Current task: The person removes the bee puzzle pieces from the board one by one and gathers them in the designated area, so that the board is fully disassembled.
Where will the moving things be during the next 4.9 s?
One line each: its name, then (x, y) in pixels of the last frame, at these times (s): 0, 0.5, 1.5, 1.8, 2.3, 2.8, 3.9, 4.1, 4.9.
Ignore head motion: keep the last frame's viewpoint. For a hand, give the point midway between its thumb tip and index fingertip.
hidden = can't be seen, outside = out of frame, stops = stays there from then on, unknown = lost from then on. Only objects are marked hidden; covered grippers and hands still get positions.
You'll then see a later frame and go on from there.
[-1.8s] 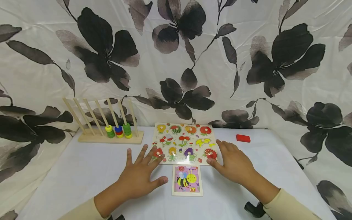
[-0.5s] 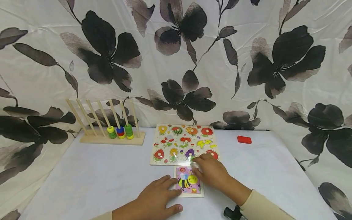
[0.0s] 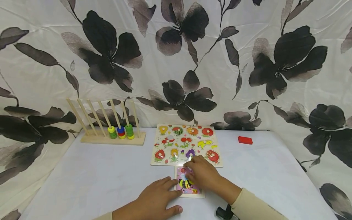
pink jigsaw piece with red mark: (181, 172) (181, 172) (181, 172) (181, 172) (181, 172) (181, 171) (182, 170) (186, 169) (202, 166)
right hand: (180, 171) (178, 171) (179, 171) (179, 170) (178, 171) (178, 171) (179, 169) (184, 169) (199, 167)

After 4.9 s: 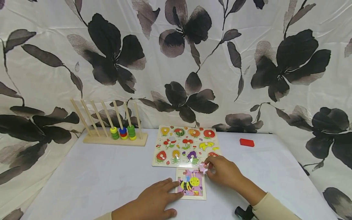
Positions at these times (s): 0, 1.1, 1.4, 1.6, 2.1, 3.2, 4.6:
pink jigsaw piece with red mark: (203, 168) (221, 164) (225, 163) (226, 162) (229, 160) (231, 158) (230, 158)
right hand: (200, 168) (218, 164) (222, 163) (223, 162) (226, 161) stops

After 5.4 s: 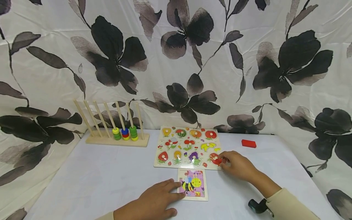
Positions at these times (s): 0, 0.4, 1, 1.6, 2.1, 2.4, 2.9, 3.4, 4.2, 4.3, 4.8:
right hand: (214, 162) (208, 166) (198, 169) (190, 172) (188, 174) (188, 174) (188, 174) (188, 174) (186, 177) (186, 177) (193, 175)

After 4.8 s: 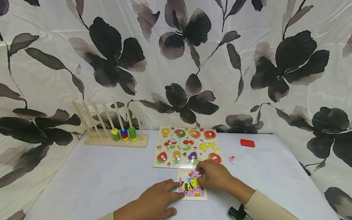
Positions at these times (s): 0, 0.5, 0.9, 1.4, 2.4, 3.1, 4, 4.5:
pink jigsaw piece with wing tip: (195, 174) (203, 174) (209, 171) (218, 168) (231, 163) (240, 160) stops
right hand: (192, 175) (200, 174) (206, 172) (214, 168) (226, 165) (234, 161) (238, 159) (237, 160)

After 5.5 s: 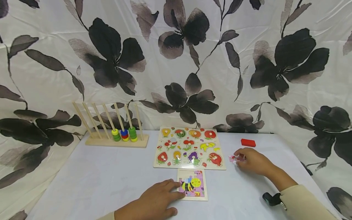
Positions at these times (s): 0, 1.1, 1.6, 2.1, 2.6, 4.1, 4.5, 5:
pink jigsaw piece with yellow tab: (198, 174) (198, 174) (198, 174) (198, 174) (197, 174) (214, 167) (221, 165) (227, 163)
right hand: (229, 160) (200, 173) (195, 176) (195, 176) (195, 174) (211, 167) (217, 165) (224, 163)

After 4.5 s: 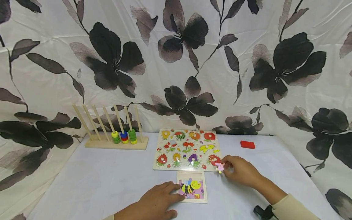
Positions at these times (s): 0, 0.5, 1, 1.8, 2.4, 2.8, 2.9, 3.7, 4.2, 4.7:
pink jigsaw piece with yellow tab: (220, 167) (227, 165) (234, 164) (244, 162) (249, 161) (252, 162) (252, 162) (253, 162) (251, 161) hidden
right hand: (217, 167) (223, 165) (230, 164) (239, 162) (245, 161) (248, 162) (248, 162) (250, 163) (246, 161) (228, 163)

